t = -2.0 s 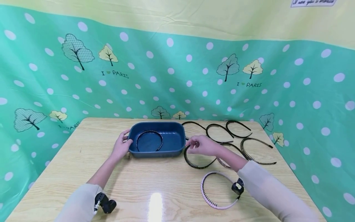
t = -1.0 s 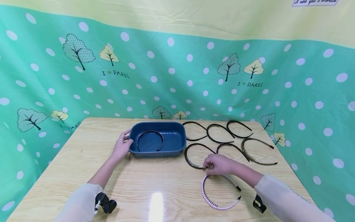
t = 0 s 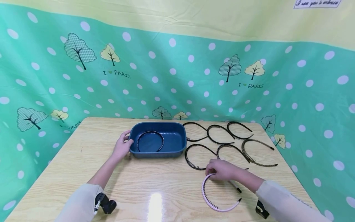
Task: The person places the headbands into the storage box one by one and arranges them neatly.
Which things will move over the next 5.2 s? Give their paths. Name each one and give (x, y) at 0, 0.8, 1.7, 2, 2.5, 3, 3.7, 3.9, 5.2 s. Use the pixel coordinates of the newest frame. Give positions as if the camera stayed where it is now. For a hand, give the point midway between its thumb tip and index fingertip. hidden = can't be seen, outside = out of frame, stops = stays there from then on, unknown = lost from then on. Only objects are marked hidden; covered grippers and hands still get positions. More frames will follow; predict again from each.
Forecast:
pink toothed headband: (220, 192) (221, 193) (215, 186) (213, 183) (211, 178) (208, 173) (205, 166) (205, 165) (199, 153)
right hand: (207, 179) (209, 179) (209, 171) (208, 168) (208, 163) (208, 157) (208, 153) (208, 151) (204, 141)

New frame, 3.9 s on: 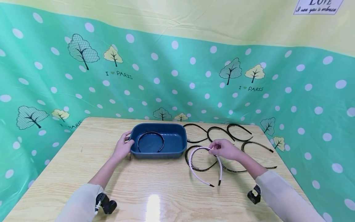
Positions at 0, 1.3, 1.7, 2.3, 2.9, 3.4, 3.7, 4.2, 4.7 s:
pink toothed headband: (205, 166) (199, 154) (198, 151) (195, 147) (194, 145) (192, 142) (191, 140) (188, 136) (186, 133)
right hand: (208, 153) (204, 142) (203, 139) (201, 136) (200, 134) (198, 132) (197, 130) (195, 127) (194, 125)

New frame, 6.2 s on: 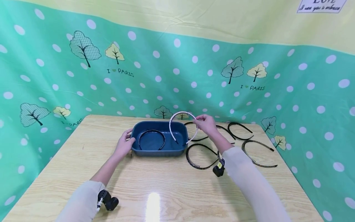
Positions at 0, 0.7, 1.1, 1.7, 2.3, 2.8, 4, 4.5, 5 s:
pink toothed headband: (184, 128) (180, 127) (177, 128) (174, 129) (168, 129) (163, 130) (155, 134) (153, 135) (152, 136)
right hand: (192, 120) (189, 120) (186, 121) (183, 122) (177, 123) (171, 124) (163, 128) (162, 129) (161, 131)

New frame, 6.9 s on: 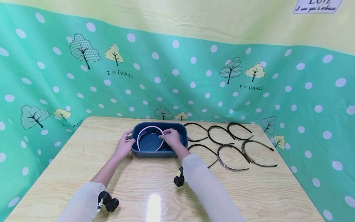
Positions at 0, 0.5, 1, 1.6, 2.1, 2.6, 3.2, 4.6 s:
right hand: (158, 136) (158, 136) (158, 136) (157, 136) (159, 136) (160, 136) (163, 136) (174, 131)

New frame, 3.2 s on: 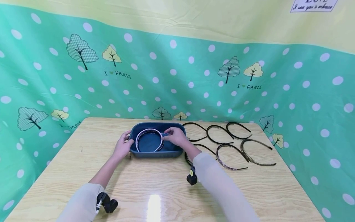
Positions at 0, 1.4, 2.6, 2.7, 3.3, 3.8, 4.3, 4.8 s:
right hand: (161, 136) (172, 131) (200, 132) (203, 133) (219, 132) (233, 136) (243, 145) (246, 154)

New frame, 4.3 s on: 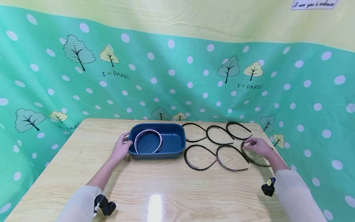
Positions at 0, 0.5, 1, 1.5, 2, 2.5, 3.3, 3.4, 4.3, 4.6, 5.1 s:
brown toothed headband: (256, 153) (256, 153) (257, 153) (256, 153) (257, 153) (257, 151) (255, 146) (255, 146) (247, 144) (244, 143) (240, 142)
right hand: (243, 146) (246, 155) (246, 158) (246, 158) (247, 158) (249, 156) (246, 151) (245, 151) (238, 148) (236, 148) (232, 147)

